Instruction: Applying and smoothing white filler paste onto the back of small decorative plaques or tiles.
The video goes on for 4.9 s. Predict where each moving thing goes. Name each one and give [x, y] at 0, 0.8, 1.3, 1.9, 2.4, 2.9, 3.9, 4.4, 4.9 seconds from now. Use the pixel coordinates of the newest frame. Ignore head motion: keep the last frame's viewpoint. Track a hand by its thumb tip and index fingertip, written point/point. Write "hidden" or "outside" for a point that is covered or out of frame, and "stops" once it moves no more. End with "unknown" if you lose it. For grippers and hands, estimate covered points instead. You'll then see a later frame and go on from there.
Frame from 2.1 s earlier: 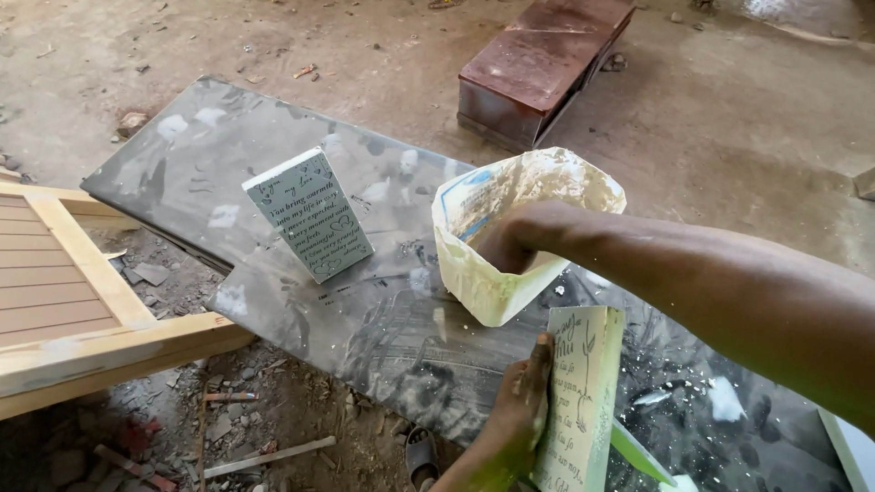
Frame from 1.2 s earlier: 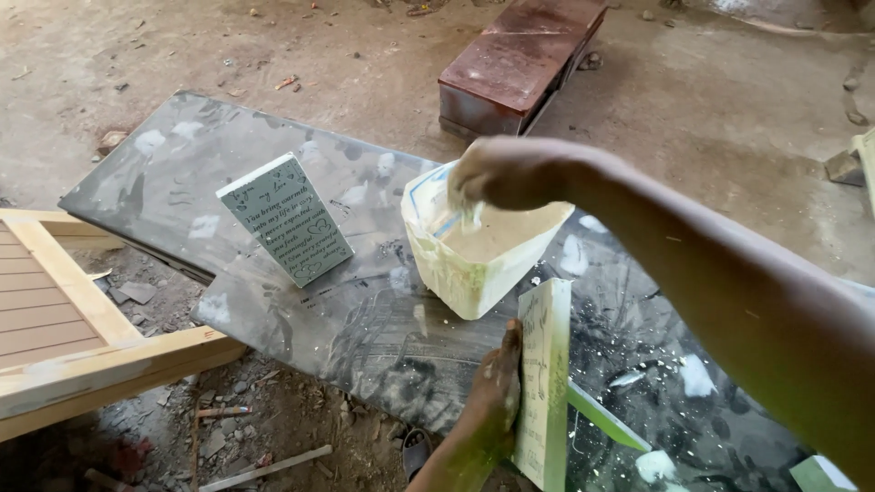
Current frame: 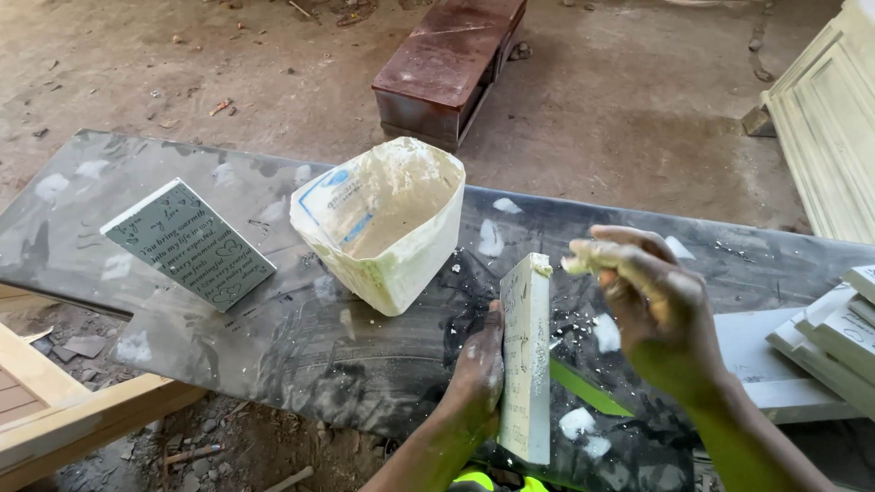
grey inscribed plaque with hinged stand: [526, 358] [546, 369] [552, 366] [543, 332] [519, 310] [545, 329] [506, 285] [517, 290] [529, 295]
left hand: [495, 308]/[524, 349] [521, 309]/[550, 352] [524, 312]/[553, 357] [515, 288]/[548, 324] [491, 276]/[525, 297] [517, 280]/[554, 302] [481, 261]/[485, 274] [485, 261]/[513, 277] [485, 287]/[524, 296]
right hand: [603, 277]/[583, 256] [612, 307]/[598, 266] [618, 329]/[605, 285] [612, 385]/[587, 314] [607, 387]/[591, 316] [618, 359]/[613, 318] [597, 410]/[578, 349] [588, 398]/[554, 344] [549, 379]/[631, 308]

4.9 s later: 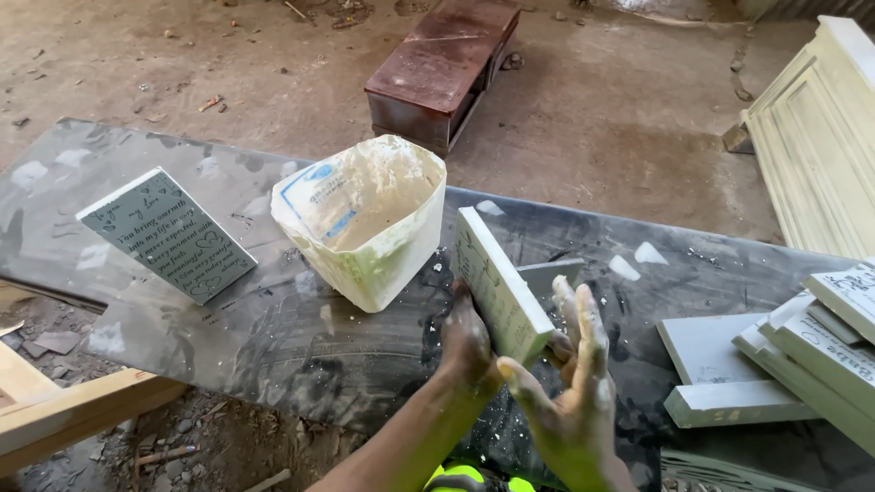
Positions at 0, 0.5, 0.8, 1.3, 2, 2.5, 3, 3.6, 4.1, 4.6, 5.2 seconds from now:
grey inscribed plaque with hinged stand: [500, 287] [547, 309] [523, 339] [507, 343] [454, 340] [373, 383] [333, 389] [370, 380] [441, 351] [481, 360] [491, 379]
left hand: [460, 280]/[499, 291] [500, 320]/[500, 344] [515, 275]/[508, 300] [467, 251]/[474, 307] [437, 250]/[450, 302] [348, 283]/[370, 334] [298, 284]/[318, 345] [337, 285]/[360, 336] [417, 244]/[439, 305] [467, 257]/[469, 319] [488, 266]/[485, 335]
right hand: [515, 366]/[592, 298] [584, 312]/[686, 234] [539, 337]/[618, 223] [564, 316]/[541, 256] [509, 341]/[475, 308] [383, 196]/[361, 199] [366, 272]/[380, 272] [346, 146]/[331, 164] [504, 317]/[472, 256] [550, 336]/[510, 304] [553, 345]/[530, 288]

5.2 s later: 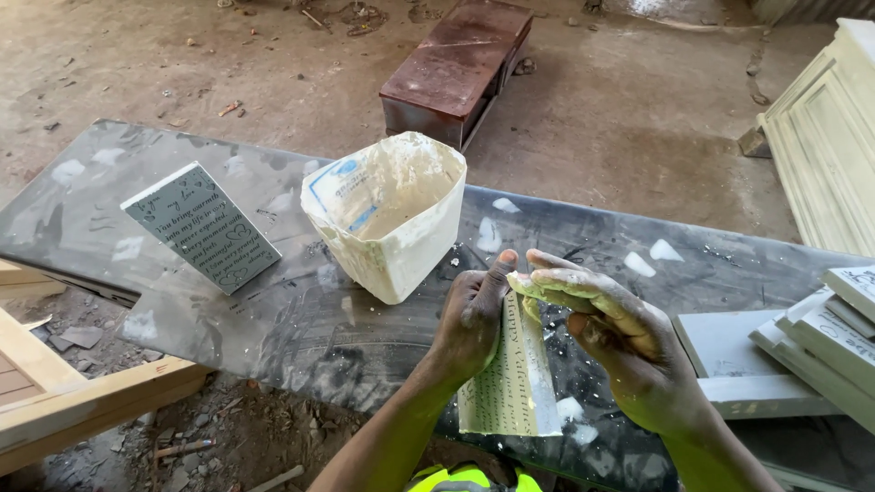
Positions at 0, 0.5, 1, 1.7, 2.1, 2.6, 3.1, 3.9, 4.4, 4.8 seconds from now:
grey inscribed plaque with hinged stand: [511, 364] [504, 341] [511, 332] [491, 325] [506, 333] [496, 318] [512, 323] [485, 322] [527, 359] [525, 358]
left hand: [509, 256]/[506, 323] [499, 243]/[504, 298] [510, 237]/[511, 292] [493, 230]/[494, 286] [508, 236]/[516, 294] [488, 218]/[482, 276] [507, 226]/[502, 283] [457, 240]/[482, 256] [492, 278]/[514, 304] [478, 261]/[504, 285]
right hand: [574, 329]/[551, 275] [575, 359]/[539, 315] [605, 332]/[575, 275] [580, 383]/[528, 342] [574, 319]/[554, 292] [602, 353]/[566, 304] [592, 328]/[558, 280] [624, 352]/[608, 295] [582, 317]/[563, 262] [566, 298]/[539, 257]

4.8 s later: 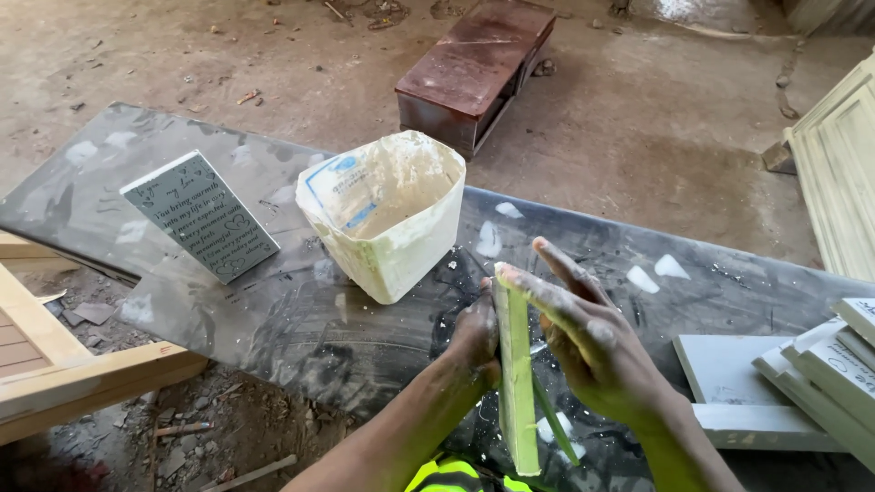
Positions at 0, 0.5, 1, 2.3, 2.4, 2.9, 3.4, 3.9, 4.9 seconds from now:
grey inscribed plaque with hinged stand: [515, 372] [505, 357] [483, 338] [491, 306] [489, 305] [487, 301] [478, 295] [496, 300] [491, 309]
left hand: [474, 269]/[500, 295] [432, 262]/[459, 281] [445, 245]/[484, 267] [456, 268]/[476, 292] [448, 266]/[472, 290] [442, 260]/[473, 279] [434, 252]/[465, 279] [454, 248]/[482, 278] [455, 254]/[479, 281]
right hand: [550, 320]/[523, 275] [555, 349]/[530, 311] [532, 444]/[497, 404] [513, 368]/[528, 324] [514, 365]/[533, 327] [517, 378]/[526, 310] [542, 387]/[537, 322] [539, 359]/[516, 298] [548, 400]/[546, 358]

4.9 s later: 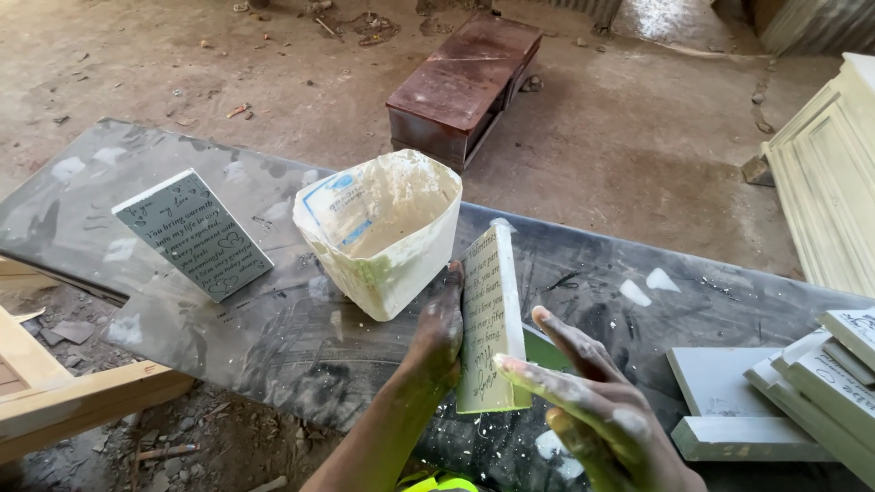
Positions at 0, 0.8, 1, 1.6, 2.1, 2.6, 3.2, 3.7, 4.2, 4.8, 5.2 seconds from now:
grey inscribed plaque with hinged stand: [491, 321] [482, 328] [445, 304] [440, 308] [374, 361] [256, 382] [282, 316] [344, 321] [350, 329] [261, 267] [323, 300]
white plastic filler tub with blue label: [380, 232] [380, 232] [380, 232] [380, 232] [380, 232] [380, 232] [423, 246] [464, 266] [458, 266] [338, 235] [338, 235]
left hand: [455, 268]/[478, 294] [455, 262]/[487, 286] [436, 253]/[468, 288] [442, 242]/[478, 267] [330, 336]/[380, 338] [210, 334]/[273, 322] [230, 319]/[293, 298] [265, 319]/[323, 287] [251, 333]/[307, 286] [157, 256]/[226, 200] [227, 278]/[303, 249]
right hand: [555, 412]/[554, 371] [622, 307]/[608, 270] [630, 330]/[601, 293] [483, 429]/[510, 336] [395, 387]/[373, 347] [307, 339]/[269, 316] [410, 297]/[420, 304] [427, 304]/[424, 309] [409, 307]/[412, 316] [433, 176]/[409, 175] [451, 248]/[404, 232]

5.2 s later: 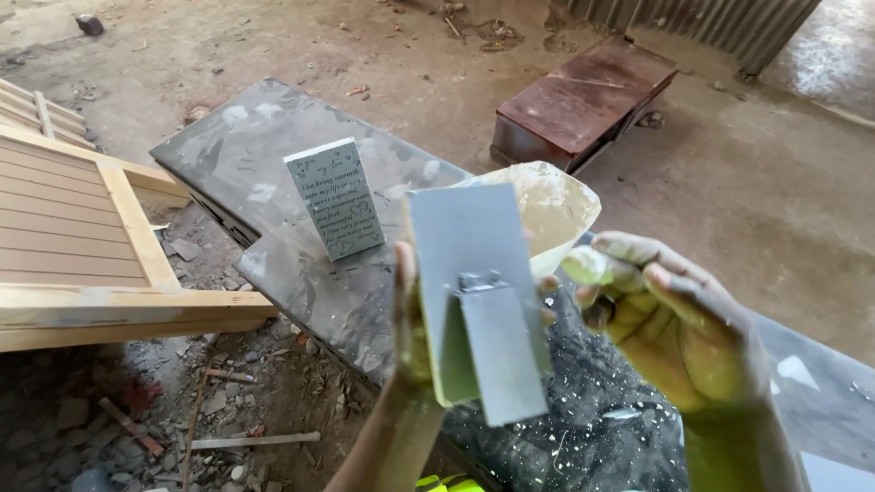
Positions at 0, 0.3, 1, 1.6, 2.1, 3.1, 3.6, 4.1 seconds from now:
grey inscribed plaque with hinged stand: [477, 292] [534, 306] [558, 306] [541, 288] [565, 305] [574, 299] [567, 297] [565, 290]
left hand: [398, 248]/[472, 239] [463, 259]/[530, 248] [500, 295]/[517, 233] [477, 227]/[584, 233] [509, 238]/[584, 239] [518, 311]/[515, 232] [505, 242]/[542, 222] [510, 228]/[568, 240]
right hand: [652, 280]/[597, 250] [647, 341]/[596, 302] [638, 364]/[616, 311] [641, 459]/[599, 421] [641, 361]/[618, 303] [665, 389]/[636, 321] [623, 387]/[605, 320] [653, 409]/[622, 336]

